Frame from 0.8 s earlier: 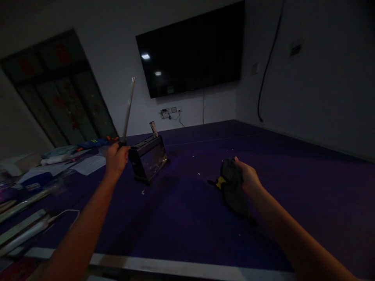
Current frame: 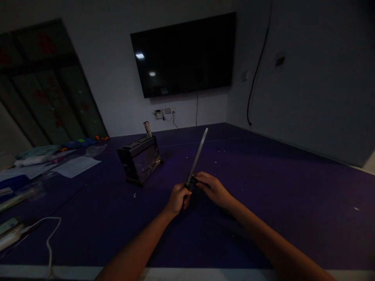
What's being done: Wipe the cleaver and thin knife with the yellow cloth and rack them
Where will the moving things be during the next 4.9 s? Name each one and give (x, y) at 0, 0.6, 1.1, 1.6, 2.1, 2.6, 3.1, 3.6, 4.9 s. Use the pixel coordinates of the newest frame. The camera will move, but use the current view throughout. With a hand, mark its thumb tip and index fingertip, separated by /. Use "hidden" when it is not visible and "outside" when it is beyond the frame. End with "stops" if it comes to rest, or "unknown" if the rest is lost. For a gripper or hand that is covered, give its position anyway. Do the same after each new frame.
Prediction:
thin knife with black handle: (193, 169) (196, 171) (149, 131) (100, 132) (101, 131) (101, 127) (105, 125) (128, 117) (138, 137)
left hand: (190, 192)/(190, 195) (186, 188)/(186, 188) (142, 145)/(139, 146) (89, 131)/(81, 136) (91, 132)/(84, 133) (90, 128)/(88, 127) (93, 125)/(91, 125) (127, 104)/(132, 104) (135, 134)/(141, 132)

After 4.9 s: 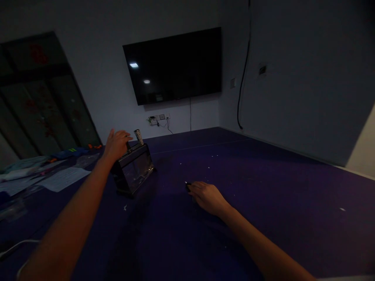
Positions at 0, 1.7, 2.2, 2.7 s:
thin knife with black handle: (128, 146) (154, 122) (189, 117) hidden
cleaver with patterned handle: (139, 138) (176, 123) (214, 122) hidden
yellow and grey cloth: (189, 188) (261, 196) stops
black knife rack: (134, 169) (159, 157) (193, 148) hidden
left hand: (125, 143)/(132, 140) (138, 140)/(136, 137) (159, 140)/(153, 134) (133, 137)/(154, 137)
right hand: (192, 193)/(188, 191) (193, 151)/(198, 135) (209, 139)/(220, 122) unknown

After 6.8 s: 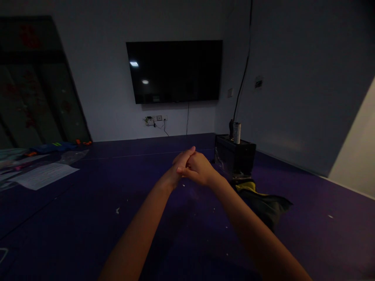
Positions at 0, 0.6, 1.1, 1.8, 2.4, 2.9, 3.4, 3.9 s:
thin knife with black handle: (231, 130) (231, 130) (231, 130) (231, 130) (225, 127) (186, 115) (164, 123) (143, 122)
cleaver with patterned handle: (237, 136) (237, 136) (237, 136) (237, 136) (231, 134) (205, 122) (189, 130) (160, 123)
black knife rack: (234, 157) (234, 157) (234, 157) (234, 157) (229, 154) (186, 149) (167, 161) (144, 154)
left hand: (194, 148)/(199, 158) (115, 129)/(119, 148) (113, 128)/(131, 130) (133, 136)/(133, 138) (134, 134)/(136, 138) (152, 139)/(148, 135) (142, 139)/(145, 138) (130, 140)/(118, 138)
right hand: (174, 170)/(178, 170) (270, 127)/(269, 144) (258, 134)/(267, 132) (229, 154)/(256, 148) (228, 152)/(249, 144) (204, 149)/(210, 134) (190, 160)/(190, 140) (205, 148)/(212, 135)

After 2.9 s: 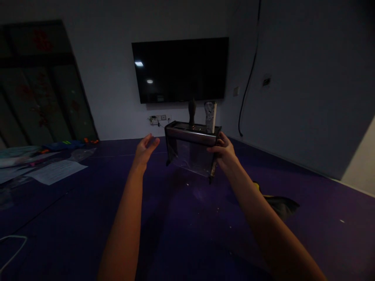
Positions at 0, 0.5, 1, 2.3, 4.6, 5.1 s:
thin knife with black handle: (192, 116) (170, 122) (149, 122) (133, 137) stops
cleaver with patterned handle: (210, 123) (194, 130) (165, 123) (146, 135) hidden (145, 118)
yellow and grey cloth: (273, 203) (273, 203) (273, 203) (273, 203) (206, 202) (209, 202)
black knife rack: (192, 149) (172, 160) (149, 153) (137, 164) stops
left hand: (158, 138)/(154, 135) (148, 139)/(151, 138) (136, 140)/(125, 137) (128, 153)/(112, 155) unknown
right hand: (209, 149)/(215, 134) (195, 159)/(195, 140) (210, 148)/(218, 134) (248, 181)/(244, 175) (204, 180)/(201, 187) (202, 185)/(202, 184)

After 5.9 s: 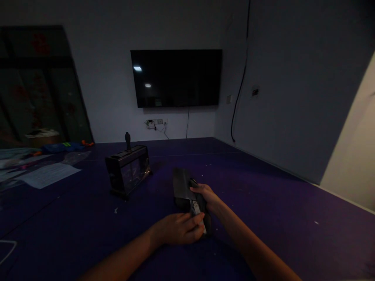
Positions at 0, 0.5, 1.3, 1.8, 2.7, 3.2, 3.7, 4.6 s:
cleaver with patterned handle: (185, 193) (185, 183) (174, 181) (173, 180) (182, 187) (184, 186) (182, 180) (186, 187)
yellow and grey cloth: (201, 203) (198, 205) (197, 185) (194, 192) (198, 179) (202, 177) (192, 196) (201, 178)
left hand: (195, 233)/(203, 235) (191, 212)/(187, 206) (186, 208)/(181, 206) (185, 209)/(181, 208) (188, 218)/(185, 214) (187, 221)/(185, 214) (186, 216)/(183, 220) (188, 221)/(186, 216)
right hand: (191, 188)/(191, 188) (190, 186)/(192, 182) (195, 196)/(184, 182) (191, 206)/(173, 198) (202, 190)/(191, 177) (208, 189)/(194, 175) (188, 210)/(171, 204) (204, 188)/(192, 176)

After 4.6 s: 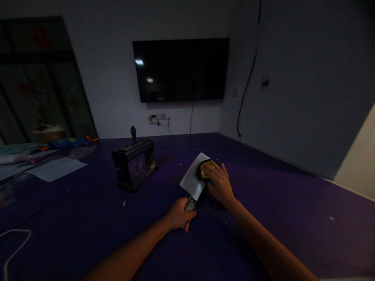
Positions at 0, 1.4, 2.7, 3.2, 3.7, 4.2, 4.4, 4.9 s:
cleaver with patterned handle: (194, 181) (191, 176) (194, 176) (202, 186) (198, 185) (197, 176) (199, 176) (201, 187)
yellow and grey cloth: (209, 173) (212, 194) (212, 194) (219, 173) (214, 182) (212, 194) (213, 193) (214, 179)
left hand: (197, 215)/(194, 209) (194, 210)/(193, 212) (197, 212)/(193, 216) (198, 219)/(196, 216) (197, 216)/(195, 214) (196, 214)/(194, 219) (197, 214)/(195, 217) (198, 217)/(196, 215)
right hand: (212, 183)/(200, 170) (198, 197)/(182, 194) (199, 198)/(181, 194) (221, 178)/(211, 165) (212, 185)/(198, 173) (198, 197)/(181, 192) (200, 197)/(181, 190) (214, 182)/(201, 170)

